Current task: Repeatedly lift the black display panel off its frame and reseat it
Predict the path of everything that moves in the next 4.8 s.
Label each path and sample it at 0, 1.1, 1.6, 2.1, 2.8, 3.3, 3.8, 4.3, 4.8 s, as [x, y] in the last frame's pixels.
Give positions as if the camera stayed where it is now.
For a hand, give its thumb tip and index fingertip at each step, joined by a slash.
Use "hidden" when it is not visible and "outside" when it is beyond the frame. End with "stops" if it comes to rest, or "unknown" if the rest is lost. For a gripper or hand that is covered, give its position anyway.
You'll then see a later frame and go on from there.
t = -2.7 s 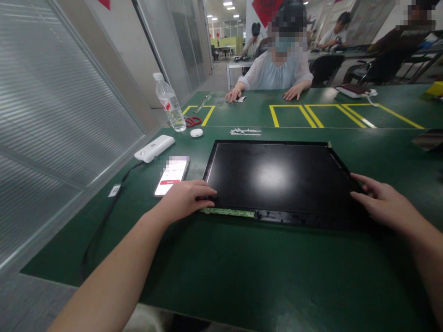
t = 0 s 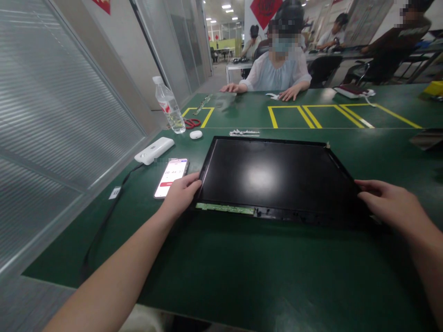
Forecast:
black display panel: [276, 172] [276, 170] [275, 171] [275, 170] [274, 173] [275, 175] [275, 170] [276, 163] [299, 160]
left hand: [201, 181]/[209, 178] [201, 178]/[208, 174] [207, 179]/[209, 168] [207, 182]/[198, 165] [203, 182]/[208, 176] [216, 184]/[212, 177] [214, 185]/[208, 173] [212, 183]/[204, 165] [210, 179]/[208, 166]
right hand: [359, 192]/[354, 186] [362, 195]/[354, 186] [363, 195]/[354, 186] [360, 194]/[353, 186] [360, 195]/[353, 185] [361, 194]/[352, 184] [358, 193]/[351, 182] [355, 182]/[354, 182] [411, 173]/[389, 165]

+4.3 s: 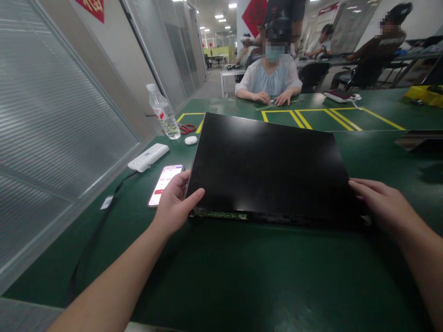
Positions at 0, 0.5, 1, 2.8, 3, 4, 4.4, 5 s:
black display panel: [271, 168] [291, 165] [296, 174] hidden hidden [402, 167] hidden hidden
left hand: [208, 191]/[199, 172] [206, 187]/[203, 173] [203, 186]/[203, 173] [220, 230]/[228, 217] [221, 229]/[229, 217] [221, 230]/[229, 217] [223, 223]/[229, 209] [197, 177]/[203, 174]
right hand: [346, 183]/[346, 183] [397, 175]/[377, 167] [392, 186]/[396, 180] unknown

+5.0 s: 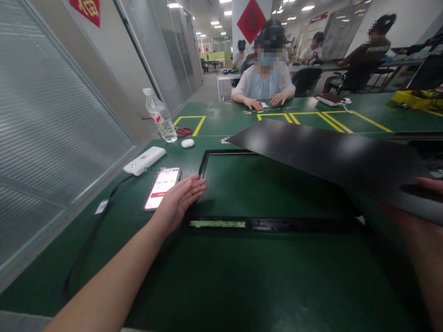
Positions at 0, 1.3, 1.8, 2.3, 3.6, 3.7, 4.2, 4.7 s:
black display panel: hidden [256, 178] [251, 176] [259, 177] [267, 183] stops
left hand: [194, 180]/[200, 176] [178, 184]/[187, 162] [174, 182]/[182, 163] [193, 187]/[198, 167] [205, 195]/[207, 176] stops

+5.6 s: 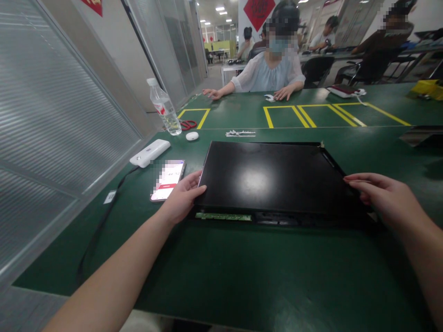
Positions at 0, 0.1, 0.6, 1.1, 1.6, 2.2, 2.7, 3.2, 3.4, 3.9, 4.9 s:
left hand: [211, 188]/[210, 171] [211, 188]/[210, 172] [210, 187]/[209, 171] [209, 188]/[207, 173] [210, 185]/[207, 172] [209, 188]/[206, 171] [208, 189]/[207, 178] [209, 189]/[209, 178] [212, 190]/[209, 179] [213, 192]/[211, 179] [211, 208]/[217, 195]

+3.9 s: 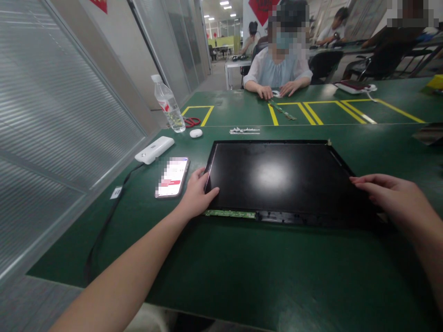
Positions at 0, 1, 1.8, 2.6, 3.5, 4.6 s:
left hand: [217, 189]/[215, 176] [215, 205]/[220, 192] [216, 204]/[220, 190] [216, 200]/[219, 186] [204, 185]/[206, 180] [206, 180]/[205, 167]

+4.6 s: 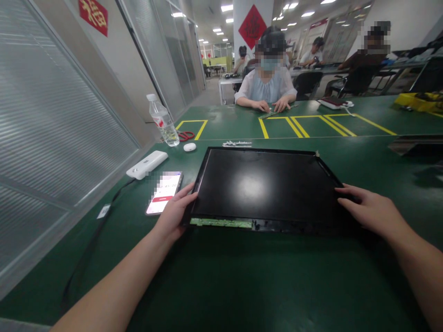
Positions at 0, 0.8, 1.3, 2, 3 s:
left hand: [199, 195]/[198, 182] [206, 199]/[196, 182] [205, 196]/[205, 185] [197, 194]/[208, 183] [201, 201]/[204, 179]
right hand: [338, 197]/[334, 192] [340, 197]/[336, 193] [340, 198]/[336, 192] [339, 198]/[336, 191] [345, 192]/[344, 184]

